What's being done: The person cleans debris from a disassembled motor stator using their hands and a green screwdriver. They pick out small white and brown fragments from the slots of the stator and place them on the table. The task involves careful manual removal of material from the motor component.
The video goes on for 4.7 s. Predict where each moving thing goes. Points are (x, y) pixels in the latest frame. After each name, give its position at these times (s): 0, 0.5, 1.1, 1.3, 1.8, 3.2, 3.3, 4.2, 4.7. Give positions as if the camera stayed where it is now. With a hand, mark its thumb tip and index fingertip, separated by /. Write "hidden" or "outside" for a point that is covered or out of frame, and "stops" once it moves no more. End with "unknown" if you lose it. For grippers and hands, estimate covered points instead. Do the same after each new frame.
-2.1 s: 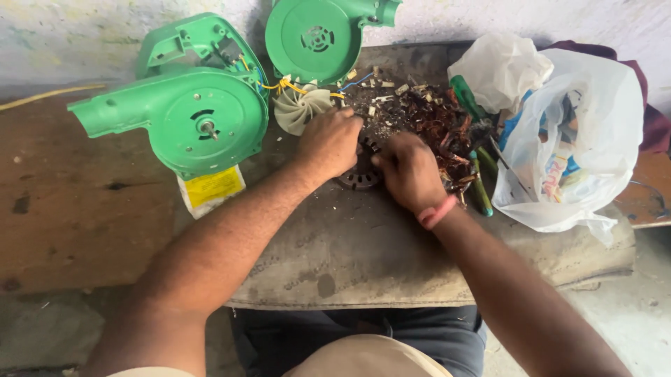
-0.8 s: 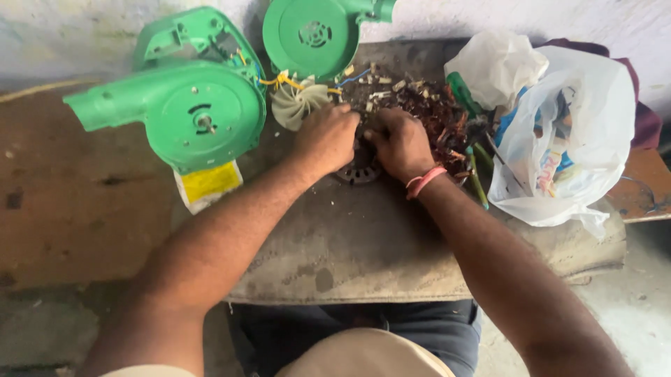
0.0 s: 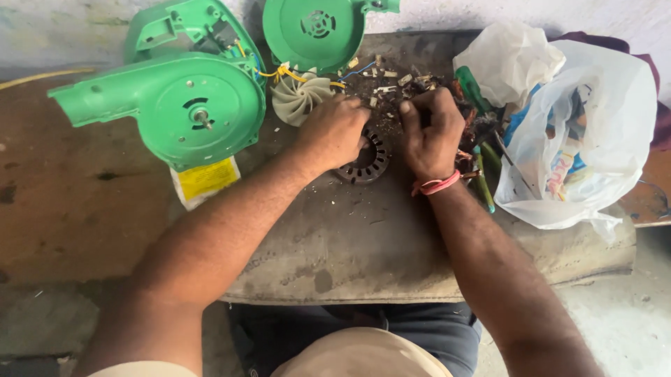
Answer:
round slotted metal stator: (361, 158) (364, 162) (383, 147) (368, 140) (376, 156) (366, 163) stops
left hand: (360, 139)/(359, 122) (381, 158)/(393, 110) (393, 171)/(392, 135) (374, 143)/(376, 109) (372, 140)/(349, 134) (360, 145)/(350, 132) stops
right hand: (404, 106)/(416, 110) (409, 104)/(421, 110) (414, 100)/(425, 106) (413, 101)/(425, 107) (412, 102)/(424, 106) (384, 147)/(394, 143) (379, 129)/(388, 122) (378, 135)/(386, 131) (379, 138)/(389, 132)

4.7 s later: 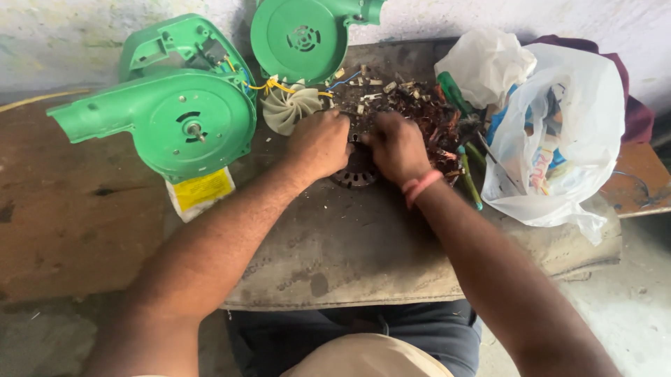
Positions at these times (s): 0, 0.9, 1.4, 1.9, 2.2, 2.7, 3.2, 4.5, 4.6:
right hand: (366, 139)/(375, 133) (376, 156)/(385, 151) (372, 157)/(380, 151) (375, 156)/(385, 150) (371, 140)/(377, 132) (370, 137)/(375, 132) (372, 143)/(378, 131) (364, 131)/(369, 125) (366, 133)/(374, 128)

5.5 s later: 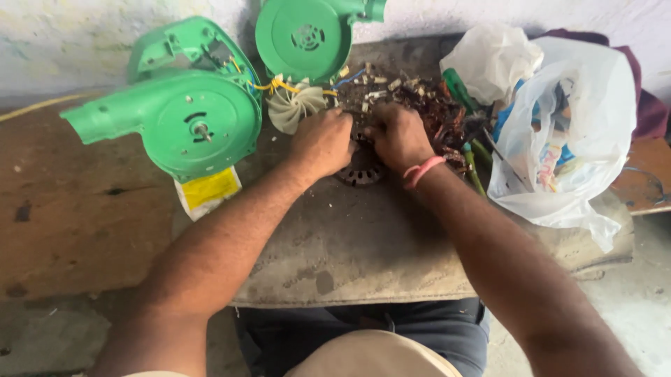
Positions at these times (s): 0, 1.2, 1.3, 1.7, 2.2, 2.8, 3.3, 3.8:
green-handled screwdriver: (469, 108) (466, 105) (477, 102) (560, 43) (417, 85) (411, 86) (408, 85) (396, 83)
left hand: (349, 144)/(342, 131) (357, 147)/(341, 126) (354, 147)/(340, 130) (358, 150)/(341, 132) (359, 152)/(339, 135) (357, 150)/(339, 135) (358, 151)/(341, 136) (370, 112)/(359, 87)
right hand: (370, 128)/(378, 122) (495, 130)/(488, 113) (510, 113)/(506, 111) (525, 84)/(533, 64) (374, 121)/(379, 113) (370, 128)/(375, 122) (371, 129)/(374, 123) (373, 123)/(372, 106)

